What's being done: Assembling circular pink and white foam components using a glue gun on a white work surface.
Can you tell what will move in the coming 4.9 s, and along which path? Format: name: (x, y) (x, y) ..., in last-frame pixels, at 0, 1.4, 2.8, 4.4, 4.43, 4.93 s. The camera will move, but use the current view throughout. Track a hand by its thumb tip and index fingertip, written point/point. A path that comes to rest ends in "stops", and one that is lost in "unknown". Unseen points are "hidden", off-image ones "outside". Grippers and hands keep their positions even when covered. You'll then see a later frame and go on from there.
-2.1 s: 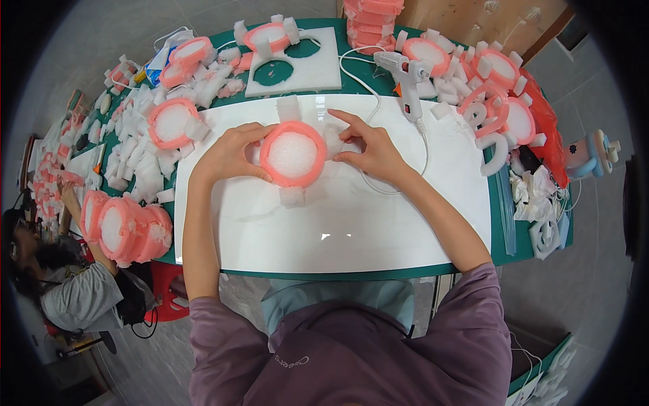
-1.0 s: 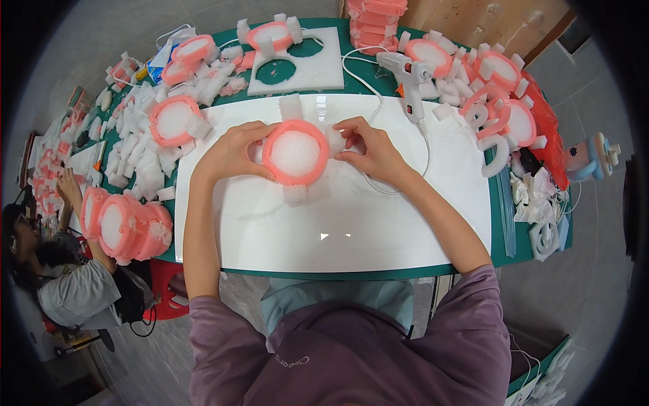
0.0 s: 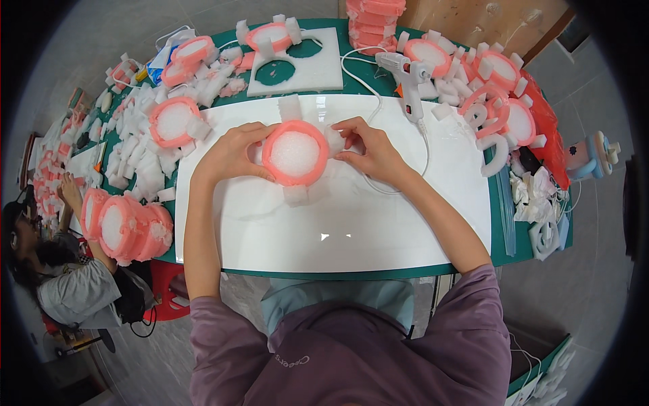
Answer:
left hand: (272, 184)/(277, 132) (274, 187)/(276, 116) (275, 185)/(278, 142) stops

